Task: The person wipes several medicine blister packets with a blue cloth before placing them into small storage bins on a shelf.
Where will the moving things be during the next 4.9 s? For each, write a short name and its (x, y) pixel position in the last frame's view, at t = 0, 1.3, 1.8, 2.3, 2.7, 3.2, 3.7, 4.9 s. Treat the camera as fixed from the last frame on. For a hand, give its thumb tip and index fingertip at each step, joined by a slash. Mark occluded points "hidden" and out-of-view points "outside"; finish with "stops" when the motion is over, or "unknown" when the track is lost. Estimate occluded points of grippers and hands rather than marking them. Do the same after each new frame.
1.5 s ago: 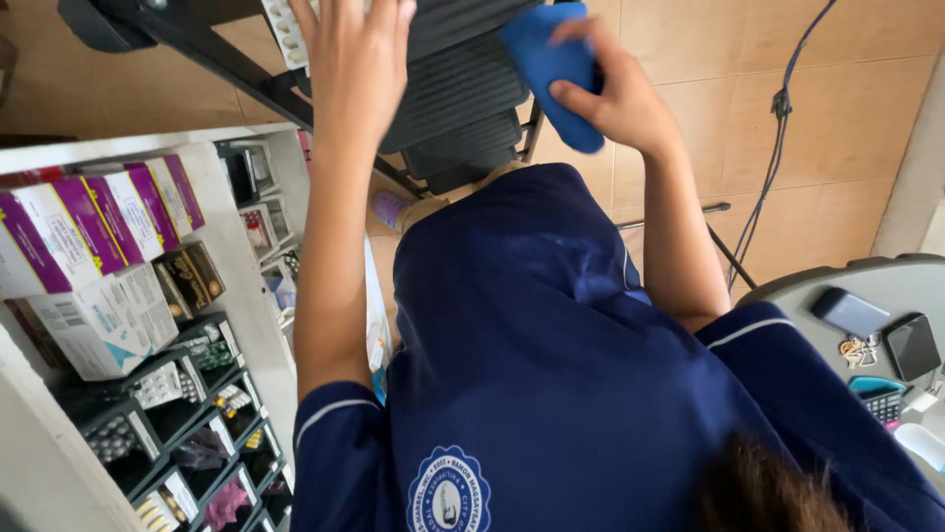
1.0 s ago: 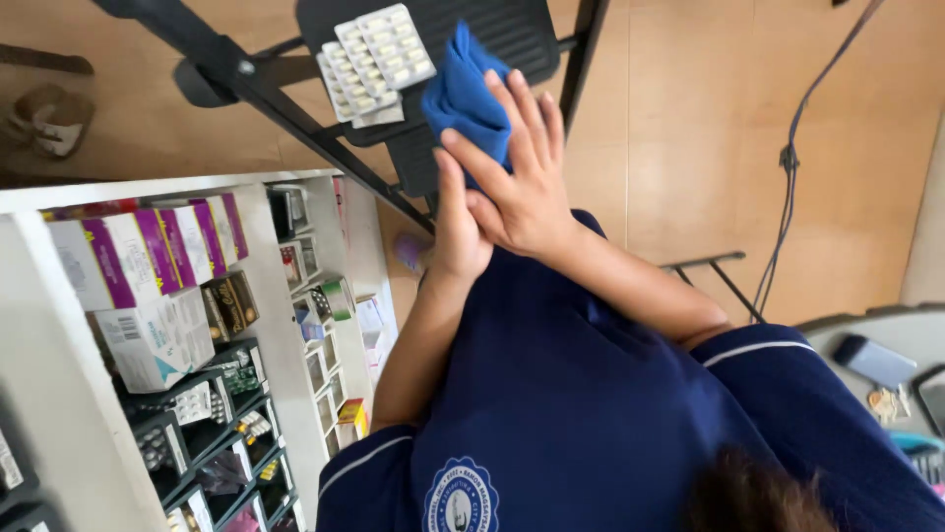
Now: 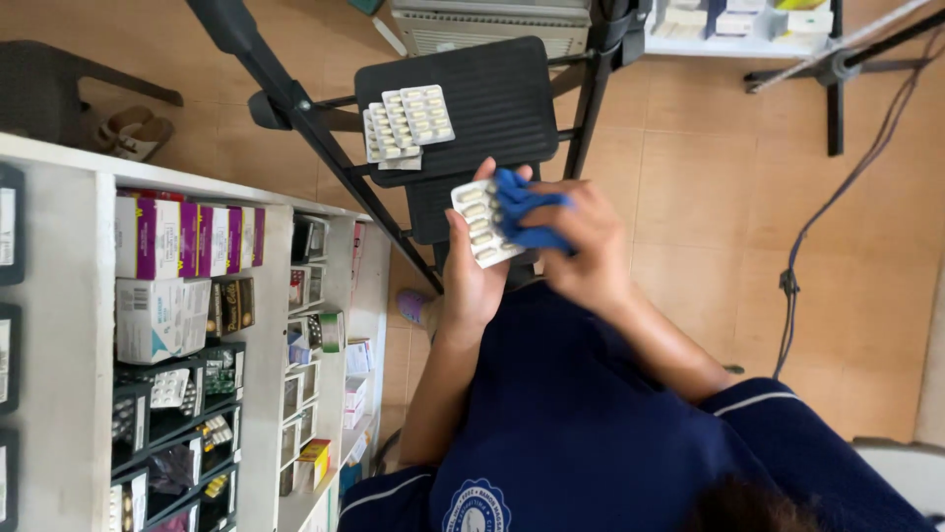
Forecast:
blue cloth: (527, 214) (513, 249) (519, 232) (566, 273) (568, 245) (581, 229) (578, 216) (546, 227)
blister pack of pale capsules: (486, 222) (492, 208) (475, 176) (500, 202) (527, 155) (498, 139) stops
blister pack of pale capsules: (427, 114) (427, 114) (427, 114) (427, 114) (427, 114) (427, 114) (503, 117) (453, 221)
left hand: (443, 206)/(483, 159) (462, 226)/(493, 178) (454, 207)/(478, 157) (453, 204)/(464, 184) (507, 185)/(491, 161) (510, 191)/(484, 140) (491, 200)/(480, 131) (501, 200)/(444, 157)
right hand: (541, 241)/(518, 223) (486, 257)/(497, 233) (488, 242)/(495, 225) (537, 257)/(510, 228) (542, 215)/(532, 189) (554, 212)/(558, 180) (555, 212)/(565, 183) (521, 227)/(523, 195)

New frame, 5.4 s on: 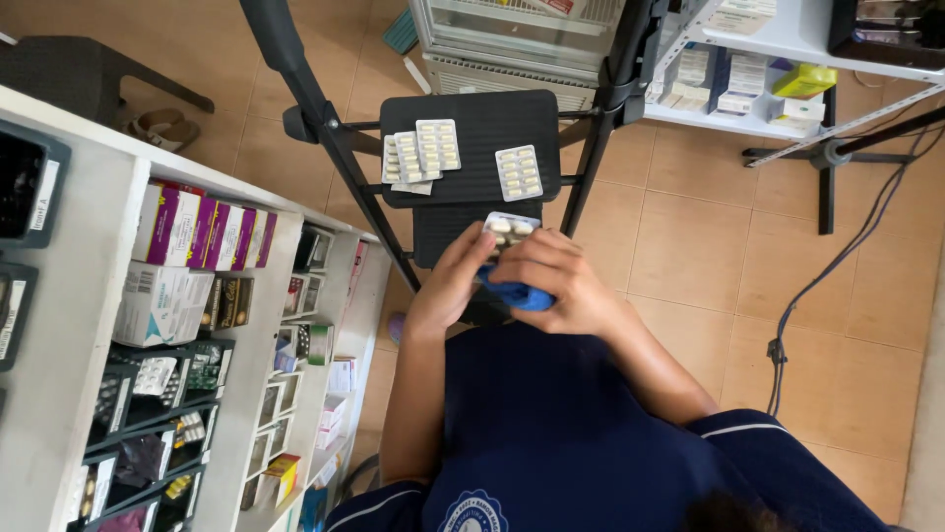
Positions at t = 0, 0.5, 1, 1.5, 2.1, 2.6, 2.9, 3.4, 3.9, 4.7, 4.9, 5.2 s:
blue cloth: (515, 291) (517, 281) (519, 278) (526, 265) (547, 228) (571, 218) (568, 251) (569, 258) (566, 268) (499, 263) (521, 251) (543, 215)
blister pack of pale capsules: (509, 236) (498, 218) (493, 222) (487, 221) (496, 258) (534, 244) (518, 193) (548, 188) (551, 188) (539, 187) stops
blister pack of pale capsules: (437, 145) (437, 145) (437, 145) (437, 145) (437, 145) (437, 145) (437, 145) (437, 145) (437, 145) (442, 197) (452, 183) (467, 196)
left hand: (476, 238)/(501, 232) (464, 224)/(499, 181) (469, 229)/(503, 183) (481, 228)/(507, 183) (496, 230)/(522, 194) (531, 242)/(524, 217) (496, 202)/(473, 179) (534, 243)/(506, 195) (530, 233)/(522, 199) (458, 232)/(447, 158) (485, 230)/(458, 152) (511, 222)/(527, 187)
right hand: (499, 299)/(497, 272) (493, 284)/(499, 256) (493, 275)/(501, 255) (500, 249)/(509, 237) (521, 216)/(529, 205) (552, 204)/(560, 183) (546, 236)/(550, 205) (546, 242)/(550, 212) (547, 236)/(553, 208) (474, 241)/(475, 222) (503, 225)/(508, 207) (522, 206)/(536, 197)

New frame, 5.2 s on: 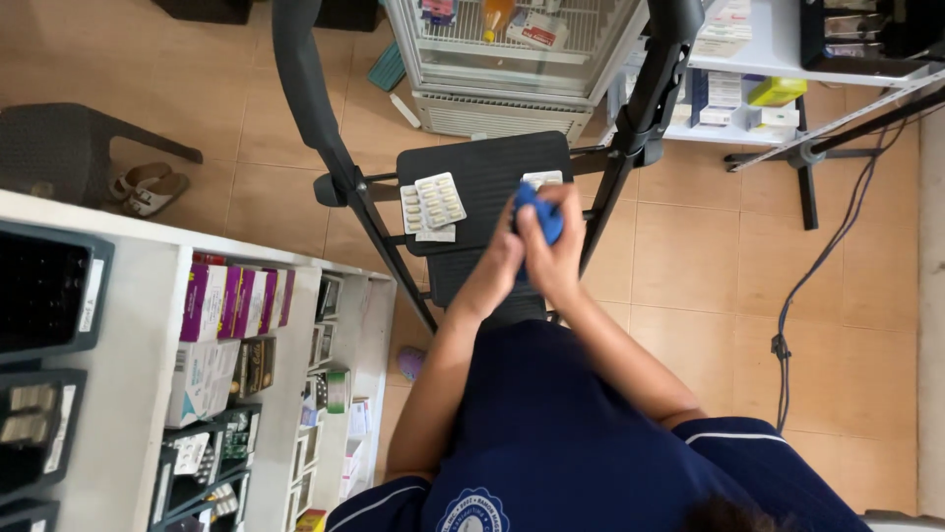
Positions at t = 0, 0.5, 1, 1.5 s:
blue cloth: (539, 217) (562, 227) (544, 253) (566, 264)
blister pack of pale capsules: (474, 219) (544, 272) (582, 295) (566, 312)
left hand: (509, 229)/(520, 190) (488, 222)/(509, 206) (506, 249)/(518, 232) (465, 265)/(508, 212)
right hand: (518, 211)/(529, 200) (553, 199)/(557, 189) (519, 251)/(521, 225) (557, 271)/(548, 257)

